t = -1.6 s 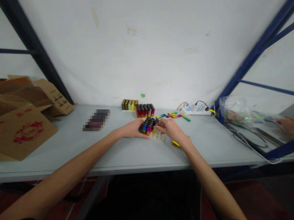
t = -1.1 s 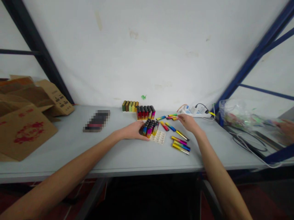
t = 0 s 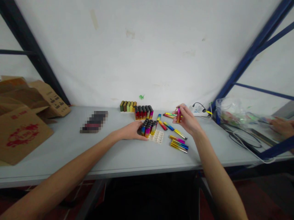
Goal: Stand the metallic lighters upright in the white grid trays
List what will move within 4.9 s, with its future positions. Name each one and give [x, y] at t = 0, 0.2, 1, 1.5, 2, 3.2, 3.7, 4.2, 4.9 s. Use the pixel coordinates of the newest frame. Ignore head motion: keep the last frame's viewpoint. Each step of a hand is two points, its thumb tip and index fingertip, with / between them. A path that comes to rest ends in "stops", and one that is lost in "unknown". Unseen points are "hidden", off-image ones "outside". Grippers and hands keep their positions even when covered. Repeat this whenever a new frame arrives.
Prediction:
magenta-gold metallic lighter: [178, 115] [166, 118] [168, 123] [165, 121] [155, 130] [152, 132] stops
green-gold metallic lighter: [185, 118] [185, 118] [185, 118] [185, 118] [185, 118] [185, 116] [184, 117] [171, 118] [169, 117]
right hand: [180, 108]/[177, 110] [164, 113]/[163, 118] [163, 122]/[168, 128] [160, 120]/[163, 125] [154, 130]/[157, 132] [186, 117]/[181, 114] [183, 116]/[182, 115] [167, 115]/[171, 122] [164, 113]/[169, 124]

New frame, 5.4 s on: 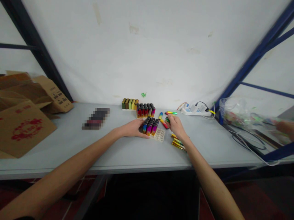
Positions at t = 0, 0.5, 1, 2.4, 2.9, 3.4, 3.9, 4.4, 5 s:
green-gold metallic lighter: [168, 120] [168, 121] [161, 128] [153, 131] stops
red-gold metallic lighter: hidden hidden hidden [169, 114] [174, 119] [179, 124] [177, 125] stops
green-gold metallic lighter: [173, 113] [173, 113] [173, 113] hidden hidden [187, 128] [184, 130] stops
blue-gold metallic lighter: [172, 126] [172, 126] [172, 126] [172, 126] [172, 126] [172, 126] [172, 126] [170, 127] [174, 120]
right hand: [167, 114]/[169, 124] [167, 113]/[168, 124] [159, 122]/[163, 125] [165, 109]/[165, 105] [168, 122]/[167, 119] [183, 124]/[180, 122] [180, 127]/[182, 125] [173, 128]/[175, 128] [172, 116]/[172, 119]

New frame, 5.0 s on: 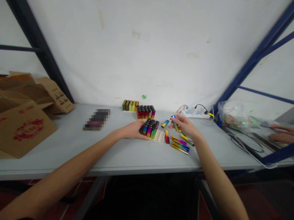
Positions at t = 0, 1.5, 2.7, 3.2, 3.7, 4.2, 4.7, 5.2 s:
green-gold metallic lighter: [184, 132] [184, 132] [184, 132] [184, 132] [184, 132] [185, 128] [181, 119] [171, 120]
blue-gold metallic lighter: [175, 122] [166, 126] [160, 127] stops
right hand: [172, 118]/[172, 121] [163, 120]/[166, 126] [174, 124]/[175, 125] [181, 138]/[180, 137] [188, 132]/[187, 131] [184, 128]/[184, 128] [176, 118]/[178, 120] [166, 120]/[169, 127]

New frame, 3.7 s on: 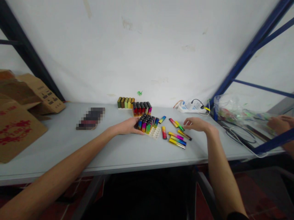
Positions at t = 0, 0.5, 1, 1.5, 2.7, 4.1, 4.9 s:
green-gold metallic lighter: [180, 126] [182, 123] [177, 115] [166, 116] [163, 121] [157, 123] [156, 124]
right hand: [184, 127]/[184, 126] [180, 123]/[180, 123] [172, 114]/[174, 116] [162, 116]/[165, 123] [157, 119]/[163, 127] [154, 125]/[160, 128] [162, 123]/[162, 126]

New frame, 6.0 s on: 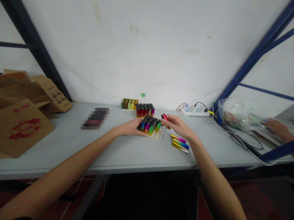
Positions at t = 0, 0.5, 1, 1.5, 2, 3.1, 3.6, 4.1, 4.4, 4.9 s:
red-gold metallic lighter: hidden hidden hidden hidden hidden [175, 122] [174, 120] [176, 126] [177, 129] [177, 129]
red-gold metallic lighter: [166, 120] [167, 121] [165, 122] [160, 127] [158, 127] stops
blue-gold metallic lighter: [165, 122] [165, 122] [165, 122] [165, 122] [165, 122] [165, 122] [165, 122] [165, 122] [170, 115] [172, 117]
right hand: [162, 120]/[163, 125] [159, 118]/[167, 127] [158, 120]/[164, 127] [159, 122]/[163, 128] [157, 127]/[162, 131] [175, 124]/[174, 123] [172, 122]/[173, 121] [167, 125]/[162, 123] [170, 117]/[168, 115] [172, 115]/[171, 116]

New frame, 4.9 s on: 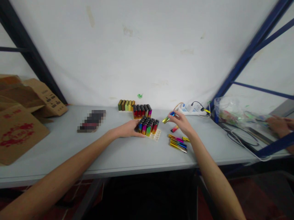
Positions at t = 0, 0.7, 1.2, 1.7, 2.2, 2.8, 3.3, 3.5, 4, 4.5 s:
blue-gold metallic lighter: [169, 117] [167, 117] [166, 122] [164, 122] [155, 129] stops
silver-gold metallic lighter: [178, 148] [178, 148] [178, 148] [178, 148] [178, 148] [178, 148] [175, 143] [175, 132] [171, 116] [160, 123]
blue-gold metallic lighter: [179, 144] [179, 144] [179, 144] [179, 144] [179, 144] [179, 144] [179, 144] [173, 135] [174, 136] hidden
magenta-gold metallic lighter: [176, 139] [176, 139] [176, 139] [176, 139] [176, 139] [176, 139] [176, 139] [172, 132] [175, 133] [175, 133]
right hand: [168, 115]/[168, 116] [162, 115]/[163, 122] [165, 118]/[168, 127] [161, 117]/[160, 120] [154, 130]/[159, 130] [174, 131]/[176, 131] [178, 145]/[178, 146] [177, 135]/[178, 134] [171, 110]/[170, 115] [156, 120]/[164, 129]

